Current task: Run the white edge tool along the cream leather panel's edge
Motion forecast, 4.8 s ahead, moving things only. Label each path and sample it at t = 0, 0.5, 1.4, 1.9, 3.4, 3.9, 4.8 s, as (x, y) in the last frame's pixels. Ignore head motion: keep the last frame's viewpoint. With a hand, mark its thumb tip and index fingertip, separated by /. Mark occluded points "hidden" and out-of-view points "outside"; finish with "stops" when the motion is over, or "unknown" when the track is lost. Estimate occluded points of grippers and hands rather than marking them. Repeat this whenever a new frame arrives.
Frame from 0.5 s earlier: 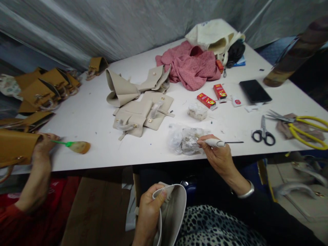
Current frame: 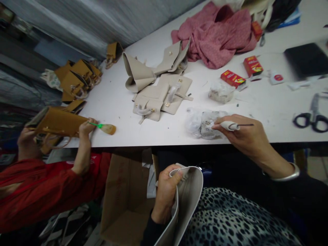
white edge tool: (229, 126) (217, 153) (211, 163) (257, 202) (188, 192) (184, 199) outside
cream leather bag panel: (186, 202) (190, 205) (192, 209) (189, 213) (126, 243) outside (149, 222)
left hand: (185, 171)/(183, 173) (191, 177)/(189, 179) (192, 180)/(192, 182) (190, 182)/(187, 183) outside unknown
right hand: (214, 128)/(215, 127) (198, 160)/(197, 167) (193, 171)/(196, 177) (217, 200)/(208, 192) (165, 199)/(185, 182) (161, 201)/(181, 188) outside

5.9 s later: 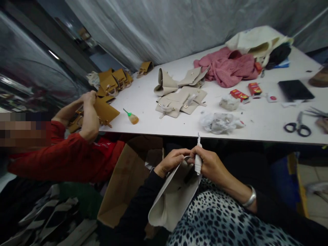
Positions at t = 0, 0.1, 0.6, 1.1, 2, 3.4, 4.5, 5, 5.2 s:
white edge tool: (198, 161) (200, 158) (201, 156) (255, 141) (251, 127) (237, 128) (238, 128) (247, 124) (244, 125)
cream leather bag panel: (174, 195) (175, 192) (184, 182) (169, 162) (204, 155) stops
left hand: (186, 158)/(195, 157) (191, 164)/(197, 155) (196, 156)/(198, 152) (172, 136)/(171, 136) (209, 140)/(206, 145) (204, 139)/(202, 145) stops
right hand: (190, 159)/(193, 160) (192, 156)/(195, 157) (193, 153)/(194, 154) (245, 131)/(244, 129) (242, 122)/(242, 118) (240, 124)/(230, 121) (236, 125)/(231, 122) (240, 121)/(237, 116) (248, 126)/(238, 114)

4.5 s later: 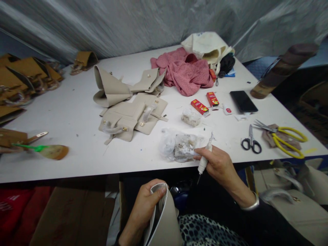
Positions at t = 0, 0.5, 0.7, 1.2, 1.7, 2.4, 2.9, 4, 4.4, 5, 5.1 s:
white edge tool: (204, 161) (212, 155) (208, 151) (208, 155) (233, 172) (212, 160) (216, 164) (209, 191) (227, 165) (206, 156) (206, 156)
cream leather bag panel: (164, 220) (165, 221) (164, 219) (166, 222) (165, 227) (166, 230) (165, 245) (172, 237) (165, 227) (160, 230) (159, 232)
left hand: (167, 186)/(166, 189) (167, 188)/(166, 191) (167, 188)/(166, 191) (168, 189)/(167, 191) (170, 189)/(168, 192) (168, 192)/(171, 198) (175, 197)/(175, 197) (176, 200)/(176, 203) (167, 192)/(167, 193) (164, 192)/(162, 197) (163, 194)/(162, 197)
right hand: (201, 155)/(195, 153) (204, 150)/(201, 144) (213, 150)/(202, 138) (202, 150)/(201, 142) (216, 163)/(206, 147) (194, 156)/(194, 155) (197, 165)/(196, 169) (184, 192)/(184, 201) (204, 157)/(202, 160) (190, 153)/(191, 153) (190, 154)/(191, 154)

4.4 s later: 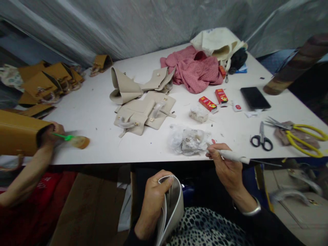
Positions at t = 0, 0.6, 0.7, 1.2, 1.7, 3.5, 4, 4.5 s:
white edge tool: (232, 156) (212, 148) (211, 148) (202, 160) (195, 165) hidden hidden hidden
cream leather bag panel: (172, 208) (167, 210) (166, 211) (166, 221) (169, 222) (146, 224) outside outside
left hand: (174, 179)/(174, 180) (171, 179)/(169, 183) (170, 180)/(169, 183) (174, 184)/(172, 186) (176, 185)/(174, 185) (158, 229)/(158, 203) unknown
right hand: (210, 149)/(207, 151) (196, 145)/(197, 146) (196, 146)/(197, 147) (183, 167)/(184, 175) (178, 171)/(181, 179) unknown

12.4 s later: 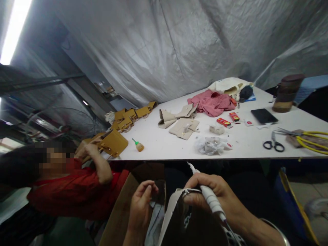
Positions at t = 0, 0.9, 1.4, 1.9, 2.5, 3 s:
white edge tool: (210, 197) (208, 188) (236, 157) (232, 143) (223, 144) (223, 144)
cream leather bag panel: (184, 220) (195, 209) (200, 183) (205, 173) (206, 172) (207, 179)
left hand: (151, 182)/(155, 181) (197, 185)/(200, 184) (198, 167)/(199, 175) (203, 160)/(204, 166) (205, 161)/(207, 165) (209, 166)/(211, 167)
right hand: (182, 202)/(186, 200) (193, 183)/(194, 189) (222, 151)/(216, 149) (219, 141)/(219, 142) (213, 142)/(215, 142) (214, 146)/(214, 153)

